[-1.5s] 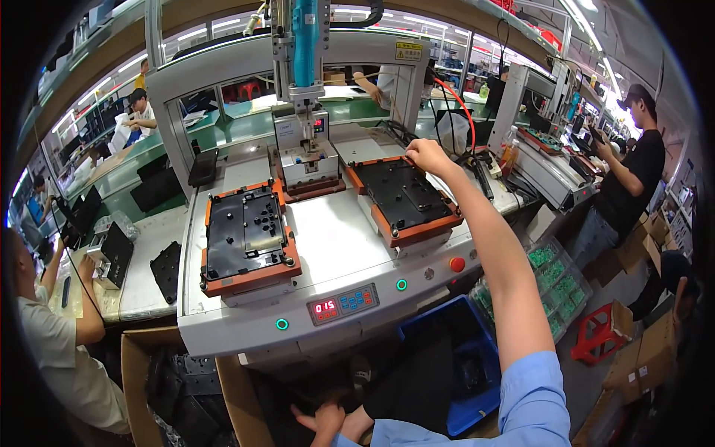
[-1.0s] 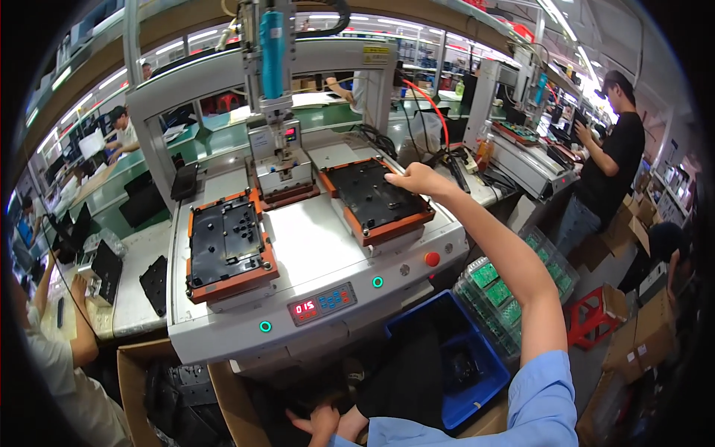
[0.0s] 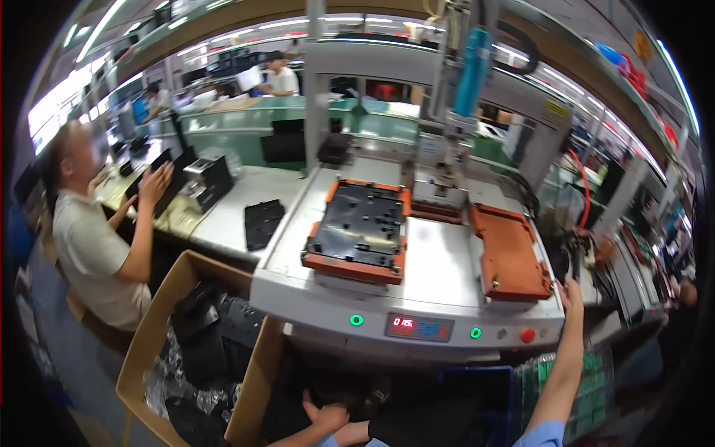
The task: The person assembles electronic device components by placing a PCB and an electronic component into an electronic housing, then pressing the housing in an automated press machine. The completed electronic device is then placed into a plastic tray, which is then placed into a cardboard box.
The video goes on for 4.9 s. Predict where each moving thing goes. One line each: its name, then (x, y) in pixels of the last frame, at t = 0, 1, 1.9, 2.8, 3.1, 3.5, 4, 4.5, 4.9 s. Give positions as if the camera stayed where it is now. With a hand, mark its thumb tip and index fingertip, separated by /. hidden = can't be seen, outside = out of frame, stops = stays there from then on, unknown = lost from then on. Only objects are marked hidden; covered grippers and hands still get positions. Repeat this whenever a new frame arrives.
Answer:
black housing plate with metal insert: (360, 223) (360, 223) (359, 219) (556, 202) (580, 277) (551, 265) stops
left hand: (348, 413)/(348, 404) (350, 409)/(352, 404) (347, 408)/(350, 401) (334, 403)/(333, 395) (337, 405)/(335, 396) (332, 371)/(331, 365) (304, 376)/(307, 381) (307, 378)/(306, 381) unknown
right hand: (569, 274)/(566, 273) (407, 226)/(415, 229) (374, 234)/(390, 236) (580, 222)/(570, 218) (590, 288)/(583, 294) (558, 283)/(556, 284) (438, 405)/(452, 393) (447, 371)/(453, 369) (449, 368)/(455, 367)

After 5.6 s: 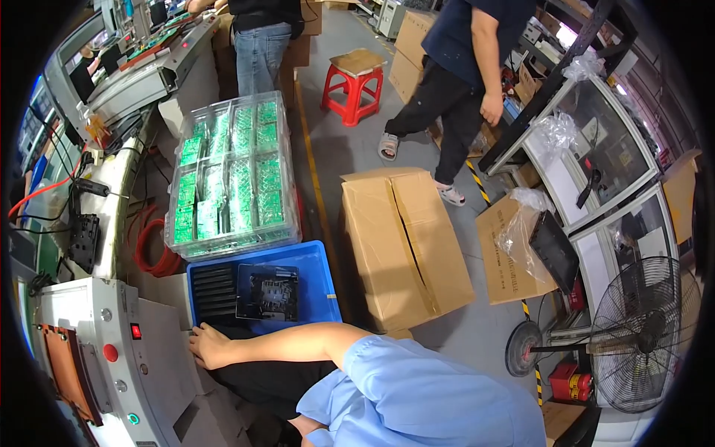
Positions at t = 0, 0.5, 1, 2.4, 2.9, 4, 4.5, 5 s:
right hand: (197, 360)/(196, 350) (198, 361)/(196, 350) (198, 361)/(196, 351) (198, 360)/(199, 351) (198, 360)/(198, 351) (208, 352)/(215, 350) (279, 390)/(276, 379) (282, 402)/(281, 391)

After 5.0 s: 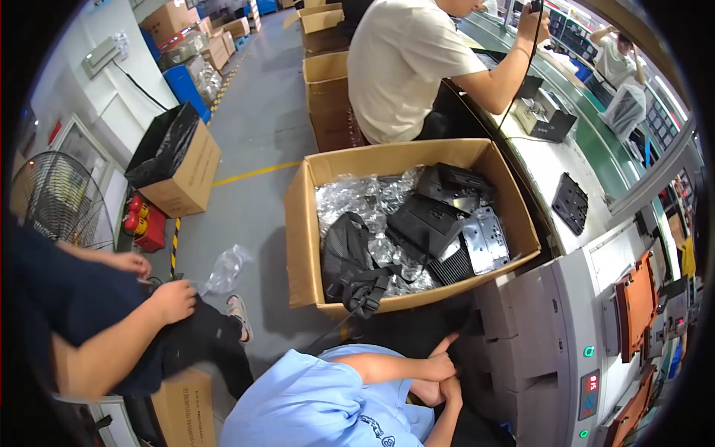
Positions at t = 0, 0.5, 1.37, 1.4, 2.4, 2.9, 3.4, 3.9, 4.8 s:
black ribbed housing cover: (425, 225) (425, 225) (428, 234) (426, 233) (443, 199) (476, 244) (464, 248) (487, 237) (491, 240)
left hand: (450, 377)/(446, 374) (466, 332)/(476, 328) (410, 221)/(400, 227) (410, 223)/(400, 229) (426, 216)/(433, 212) (460, 249)/(458, 238) (454, 252)/(449, 243) (473, 246)/(472, 238) (413, 257)/(428, 250)
right hand: (444, 372)/(442, 376) (443, 369)/(439, 373) (442, 372)/(441, 376) (442, 372)/(440, 376) (460, 371)/(467, 377) (443, 364)/(438, 367) (441, 360)/(436, 367) (439, 361)/(433, 365) (435, 362)/(429, 364)

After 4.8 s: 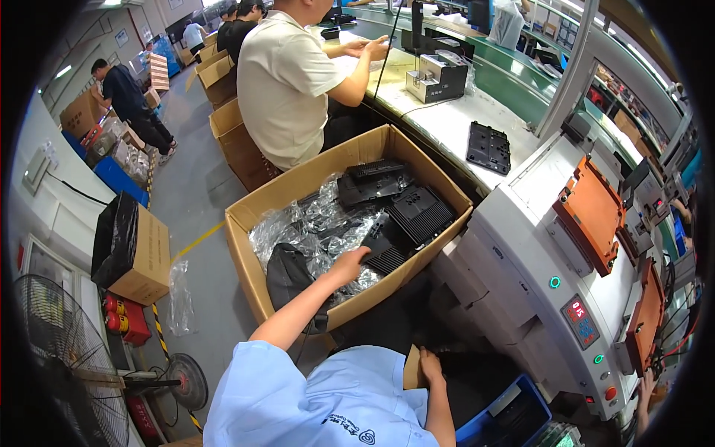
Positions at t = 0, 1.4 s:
left hand: (354, 261)/(366, 249) (347, 204)/(349, 195)

